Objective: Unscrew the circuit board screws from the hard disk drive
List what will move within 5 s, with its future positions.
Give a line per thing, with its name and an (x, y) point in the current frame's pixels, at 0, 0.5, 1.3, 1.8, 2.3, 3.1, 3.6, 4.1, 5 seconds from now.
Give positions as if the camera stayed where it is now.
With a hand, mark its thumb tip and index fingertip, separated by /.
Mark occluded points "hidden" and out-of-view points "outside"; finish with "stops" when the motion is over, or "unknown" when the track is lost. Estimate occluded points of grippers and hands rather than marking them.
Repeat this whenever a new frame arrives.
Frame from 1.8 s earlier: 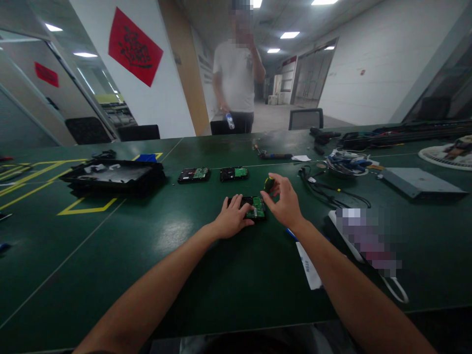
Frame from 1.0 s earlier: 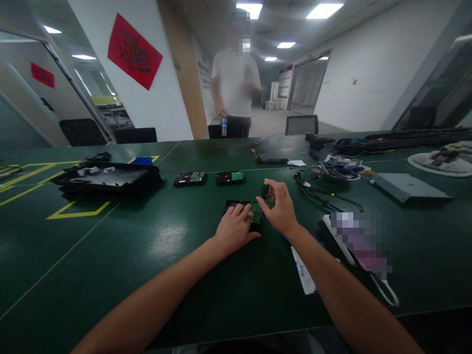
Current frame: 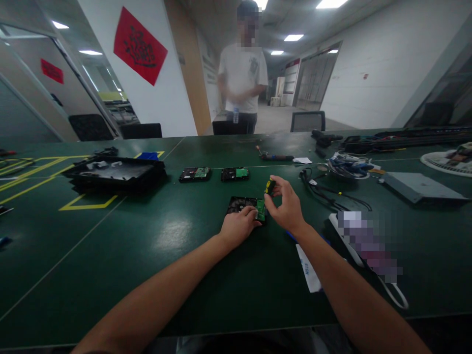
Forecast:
right hand: (267, 196)/(271, 176) (269, 193)/(276, 173) (269, 194)/(273, 173) (271, 190)/(273, 177) (279, 181)/(276, 179) (276, 182)/(269, 184) (278, 181)/(270, 186) (277, 184)/(270, 187) (278, 182)/(269, 180)

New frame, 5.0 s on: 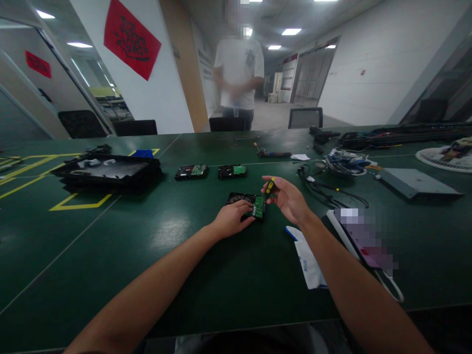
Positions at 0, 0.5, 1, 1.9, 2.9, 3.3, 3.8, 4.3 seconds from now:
right hand: (275, 179)/(267, 177) (278, 177)/(270, 175) (278, 177)/(269, 177) (275, 178)/(270, 181) (275, 179)/(270, 181) (277, 177)/(269, 175) (280, 174)/(271, 177) (283, 174)/(273, 178)

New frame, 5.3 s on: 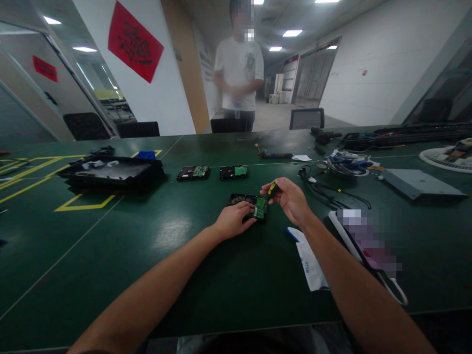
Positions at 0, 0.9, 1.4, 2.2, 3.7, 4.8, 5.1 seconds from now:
right hand: (278, 179)/(273, 184) (276, 184)/(276, 179) (269, 191)/(270, 173) (269, 191)/(272, 172) stops

